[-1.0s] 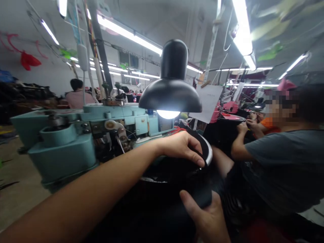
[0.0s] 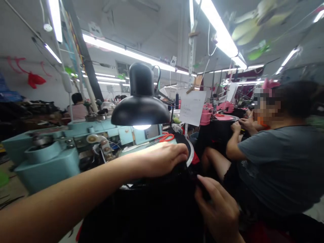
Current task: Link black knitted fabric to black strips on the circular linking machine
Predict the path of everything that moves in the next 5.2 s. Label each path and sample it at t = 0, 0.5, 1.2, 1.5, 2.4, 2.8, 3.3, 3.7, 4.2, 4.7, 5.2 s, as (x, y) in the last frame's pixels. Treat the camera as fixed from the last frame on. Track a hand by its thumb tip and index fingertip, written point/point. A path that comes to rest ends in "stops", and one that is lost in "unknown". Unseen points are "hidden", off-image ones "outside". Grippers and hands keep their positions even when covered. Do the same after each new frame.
black knitted fabric: (157, 202) (169, 209) (186, 210) (187, 204) (163, 209) (156, 201) (157, 198) (164, 192) (166, 200) (161, 196) (167, 193)
left hand: (187, 161)/(183, 162) (178, 158)/(174, 157) (176, 155)/(166, 155) (172, 153)/(166, 153) (187, 160)/(185, 161) (185, 157)/(186, 160) (187, 163)/(187, 161) (187, 159)/(185, 159) (185, 157)/(183, 158) (188, 160)/(184, 158) (187, 162)/(184, 162)
right hand: (201, 185)/(197, 176) (197, 195)/(191, 192) (204, 205)/(193, 193) (210, 195)/(204, 189) (182, 207)/(173, 199) (167, 202)/(161, 189) (160, 193)/(160, 193) (192, 182)/(191, 178) (180, 194)/(174, 187) (169, 195)/(169, 188) (191, 179)/(190, 177)

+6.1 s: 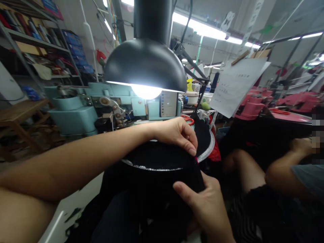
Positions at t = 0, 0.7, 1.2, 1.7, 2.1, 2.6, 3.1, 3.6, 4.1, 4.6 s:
black knitted fabric: (157, 186) (161, 183) (162, 183) (169, 190) (175, 186) (175, 182) (180, 180) (190, 176) (193, 173) (197, 172)
left hand: (195, 156)/(194, 153) (195, 155)/(194, 151) (197, 153)/(195, 148) (205, 155)/(200, 139) (219, 157)/(205, 152) (220, 154)/(206, 151) (219, 142)/(220, 146) (229, 145)/(216, 145) (235, 147)/(217, 145) (234, 148)/(219, 145)
right hand: (171, 179)/(173, 177) (185, 173)/(184, 178) (186, 167)/(183, 169) (224, 163)/(221, 160) (211, 173)/(203, 160) (193, 172)/(195, 178) (225, 159)/(216, 171) (212, 170)/(199, 156) (207, 168)/(198, 163) (209, 166)/(200, 157)

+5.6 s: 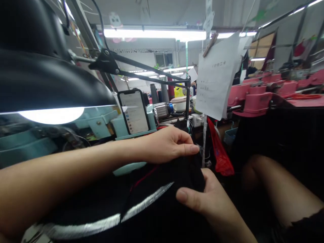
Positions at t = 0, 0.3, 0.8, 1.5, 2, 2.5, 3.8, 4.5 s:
black knitted fabric: (162, 209) (164, 203) (185, 191) (179, 190) (176, 187) (186, 185) (177, 192) (175, 191)
left hand: (203, 152)/(191, 160) (205, 156)/(194, 161) (207, 153)/(199, 151) (205, 143)/(194, 148) (199, 138)/(195, 143) (202, 138)/(200, 140) (205, 140)/(193, 146) (197, 139)/(188, 143)
right hand: (180, 195)/(173, 185) (176, 193)/(175, 192) (214, 137)/(211, 145) (187, 183)/(186, 182) (212, 137)/(210, 147) (213, 142)/(198, 147) (186, 165)/(181, 163) (182, 158)/(179, 159)

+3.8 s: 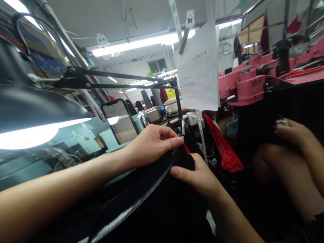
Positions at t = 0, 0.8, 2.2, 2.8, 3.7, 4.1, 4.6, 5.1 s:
black knitted fabric: (162, 202) (164, 200) outside (151, 209) outside outside outside outside
red-handled scissors: hidden hidden (154, 126) (198, 149) (192, 160) (183, 176) (170, 197) (154, 218)
left hand: (187, 140)/(179, 148) (181, 140)/(175, 145) outside/(71, 222) (158, 153)/(155, 149) (150, 173)/(149, 170) (140, 194)/(145, 181) (124, 208)/(128, 198) (63, 224)/(84, 211)
right hand: (171, 170)/(169, 168) (171, 163)/(171, 163) (149, 138)/(146, 129) (191, 167)/(193, 142) (188, 184)/(187, 153) (175, 192)/(182, 167) (162, 216)/(170, 187) outside/(160, 215)

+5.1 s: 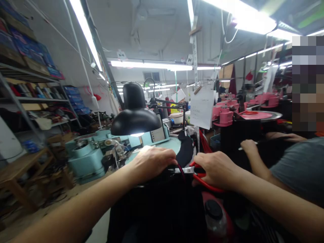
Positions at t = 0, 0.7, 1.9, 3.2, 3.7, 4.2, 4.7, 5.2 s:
black knitted fabric: (154, 206) (134, 213) (108, 218) (130, 195) (117, 211) (119, 209) (121, 206) (119, 205)
red-handled scissors: (193, 171) (181, 180) (176, 155) (158, 153) stops
left hand: (174, 161)/(172, 162) (154, 159)/(156, 157) (100, 198)/(113, 192) (128, 184)/(130, 183) (116, 178)/(120, 181) (116, 193)/(116, 191) (122, 186)/(125, 191) (125, 187)/(128, 188)
right hand: (193, 184)/(197, 168) (173, 200)/(184, 176) (169, 162)/(170, 151) (136, 181)/(139, 174) (137, 178)/(136, 181) (145, 197)/(129, 198) (142, 196)/(120, 189) (124, 192)/(118, 187)

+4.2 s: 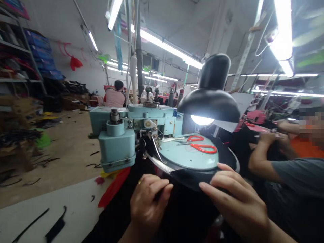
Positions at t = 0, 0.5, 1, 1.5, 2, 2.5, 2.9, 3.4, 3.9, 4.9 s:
left hand: (166, 183)/(168, 181) (171, 176)/(172, 182) (173, 176)/(174, 178) (172, 180)/(172, 180) (171, 179)/(172, 176) (171, 179)/(172, 179) (172, 179)/(173, 181) (172, 175)/(176, 184) (172, 176)/(171, 178) (172, 174)/(172, 177)
right hand: (218, 190)/(202, 190) (210, 188)/(193, 179) (194, 183)/(182, 176) (196, 190)/(183, 185) (195, 190)/(181, 185) (194, 188)/(180, 183) (194, 186)/(179, 182) (193, 188)/(181, 185) (192, 186)/(179, 182) (199, 169)/(191, 164)

